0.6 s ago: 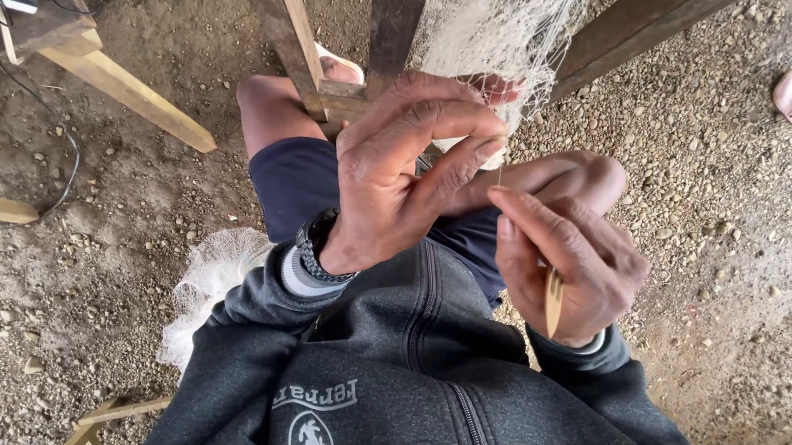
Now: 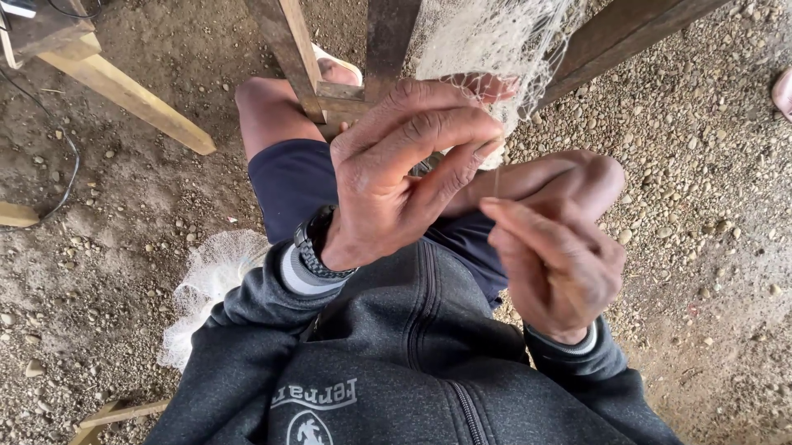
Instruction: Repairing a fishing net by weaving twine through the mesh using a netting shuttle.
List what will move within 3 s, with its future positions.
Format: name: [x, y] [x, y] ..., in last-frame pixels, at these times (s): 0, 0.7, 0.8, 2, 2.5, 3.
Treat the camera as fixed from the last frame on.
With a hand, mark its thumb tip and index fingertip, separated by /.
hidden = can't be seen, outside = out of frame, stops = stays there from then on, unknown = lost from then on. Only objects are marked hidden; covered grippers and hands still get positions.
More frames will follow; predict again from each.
wooden netting shuttle: [565, 226] [576, 175] [564, 148] [417, 257] [504, 148] [500, 122]
white fishing net: [490, 52] [474, 72] [483, 74] [457, 88] [462, 85] [459, 67]
left hand: [491, 138]/[494, 120] [427, 77]/[429, 70] [439, 83]/[440, 74] [438, 110]/[436, 99] [442, 137]/[439, 124] [448, 133]/[443, 126]
right hand: [513, 233]/[500, 205] [575, 158]/[578, 141] [564, 153]/[564, 141] [324, 295]/[288, 269] [532, 157]/[531, 147] [522, 123]/[516, 109]

